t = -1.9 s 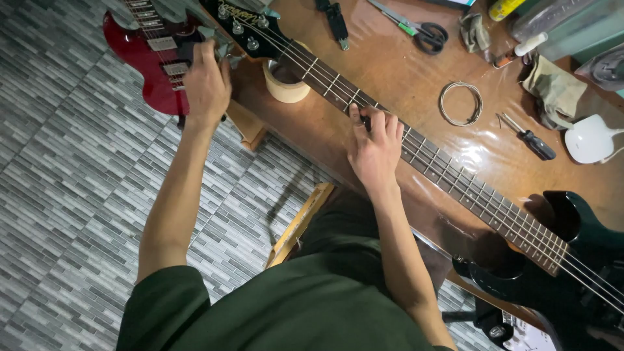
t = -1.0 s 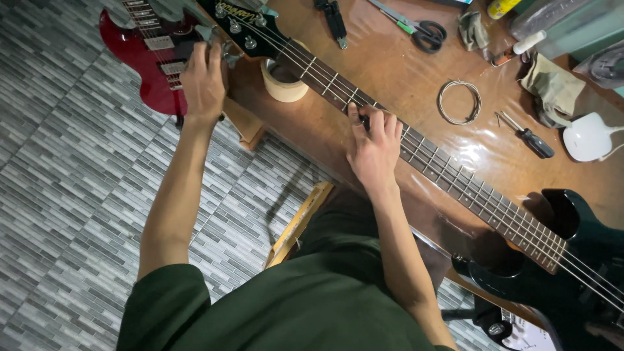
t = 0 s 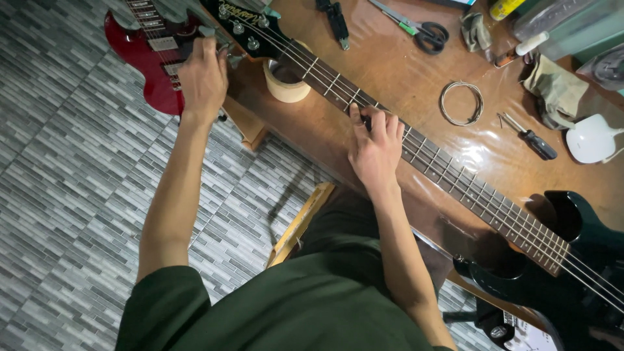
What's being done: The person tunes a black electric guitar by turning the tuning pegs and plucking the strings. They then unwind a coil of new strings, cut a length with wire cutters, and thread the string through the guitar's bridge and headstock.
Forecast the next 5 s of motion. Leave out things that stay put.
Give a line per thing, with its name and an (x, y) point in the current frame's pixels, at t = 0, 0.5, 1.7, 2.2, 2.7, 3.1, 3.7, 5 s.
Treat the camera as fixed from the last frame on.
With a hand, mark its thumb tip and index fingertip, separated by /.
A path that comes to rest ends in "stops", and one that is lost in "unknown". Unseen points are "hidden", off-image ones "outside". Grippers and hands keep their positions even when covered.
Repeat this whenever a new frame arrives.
silver tuning peg: (220, 48) (212, 42) (220, 48) (220, 50) (222, 49) (220, 49) (211, 34) (216, 42)
left hand: (222, 48)/(213, 42) (218, 44)/(225, 59) (225, 54)/(223, 49) (221, 54)/(214, 49) (224, 58)/(215, 45) (221, 49)/(215, 43) (209, 34)/(213, 52) (221, 50)/(219, 52)

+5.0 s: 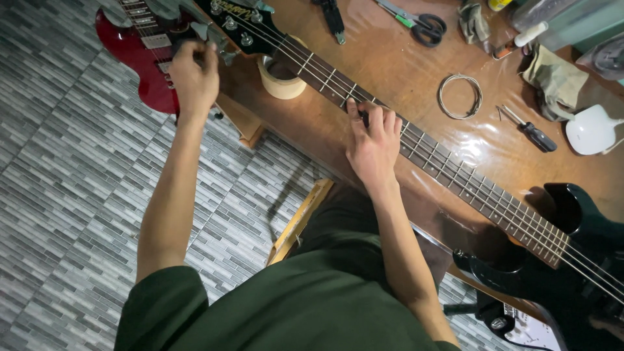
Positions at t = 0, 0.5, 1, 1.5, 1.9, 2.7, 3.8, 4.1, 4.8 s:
right hand: (357, 118)/(351, 99) (363, 131)/(360, 105) (408, 161)/(405, 151) (572, 293)/(588, 287) (575, 292)/(581, 282) (579, 285)/(623, 284) (580, 285)/(585, 287) (577, 285)/(583, 286) (576, 286)/(593, 287)

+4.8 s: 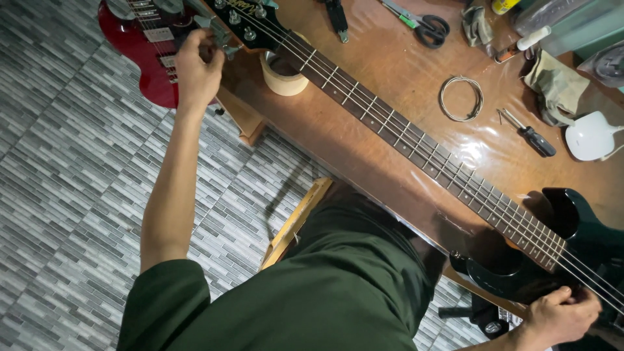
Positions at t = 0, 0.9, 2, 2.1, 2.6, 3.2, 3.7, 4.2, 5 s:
left hand: (219, 50)/(217, 36) (212, 38)/(207, 37) (219, 52)/(208, 37) (216, 45)/(211, 38) (221, 46)/(212, 36) (216, 48)/(213, 38) (210, 30)/(212, 51) (220, 51)/(209, 34) (209, 31)/(213, 40)
right hand: (568, 290)/(584, 292) (569, 290)/(603, 289) (570, 289)/(600, 288) (569, 289)/(600, 289) (570, 290)/(600, 291) (569, 284)/(586, 279) (570, 288)/(604, 290) (569, 286)/(574, 286) (569, 289)/(599, 286)

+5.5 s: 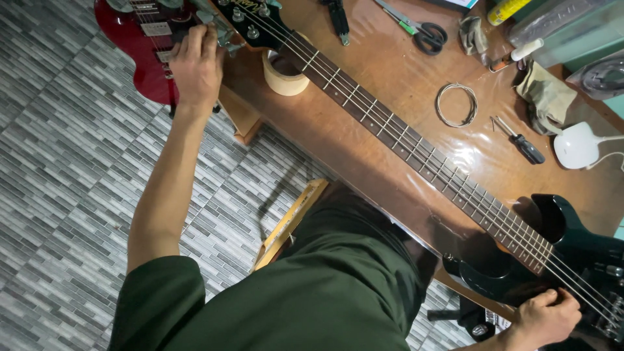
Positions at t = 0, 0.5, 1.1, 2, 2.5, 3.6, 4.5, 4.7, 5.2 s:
left hand: (223, 45)/(212, 30) (217, 35)/(220, 41) (214, 25)/(220, 50) (210, 34)/(220, 38) (203, 26)/(212, 45) (203, 25)/(213, 52) (205, 27)/(215, 53) (207, 33)/(200, 34) (223, 43)/(213, 30)
right hand: (554, 293)/(561, 293) (552, 292)/(559, 293) (556, 296)/(597, 300) (552, 294)/(589, 295) (550, 296)/(581, 294) (546, 294)/(554, 292) stops

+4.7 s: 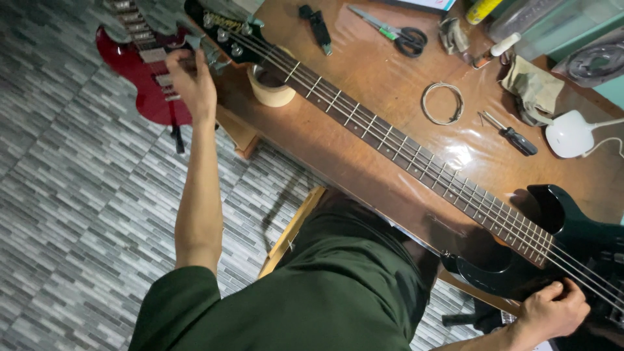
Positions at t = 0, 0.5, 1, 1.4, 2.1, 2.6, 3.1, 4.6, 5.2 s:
coiled metal guitar string: (442, 103) (442, 103) (442, 103) (442, 103) (442, 103) (442, 103) (442, 103) (483, 211) (462, 248)
left hand: (197, 54)/(191, 56) (212, 62)/(202, 51) (210, 57)/(203, 57) (207, 54)/(204, 58) (205, 53)/(208, 59) (201, 53)/(209, 65) (202, 55)/(208, 69) (426, 193)/(421, 147) (445, 226)/(449, 218)
right hand: (559, 285)/(567, 283) (561, 284)/(566, 282) (561, 283)/(567, 281) (561, 284)/(566, 281) (560, 283)/(566, 281) (558, 282)/(567, 280) (561, 282)/(598, 285) (511, 222)/(509, 216) (458, 260)/(467, 254)

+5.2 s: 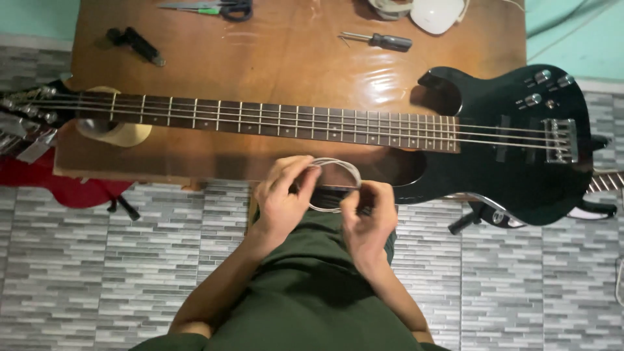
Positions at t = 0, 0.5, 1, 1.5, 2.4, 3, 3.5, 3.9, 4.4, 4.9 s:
coiled metal guitar string: (331, 184) (344, 195) (344, 215) (330, 230) (321, 210) (324, 206) (321, 184) (314, 198) (318, 197) (313, 206)
left hand: (320, 170)/(313, 161) (326, 186)/(329, 183) (333, 220)/(332, 218) (326, 239)/(322, 233) (318, 189)/(316, 192) (315, 187)/(317, 206) (302, 177)/(306, 179) (305, 176)/(308, 171) (313, 187)/(317, 180) (307, 185)/(317, 210)
right hand: (358, 192)/(359, 183) (372, 197)/(378, 193) (370, 213)/(359, 208) (358, 224)/(353, 236) (340, 203)/(336, 206) (366, 176)/(338, 194) (359, 174)/(356, 158) (347, 176)/(338, 167) (357, 164)/(345, 159) (332, 183)/(338, 185)

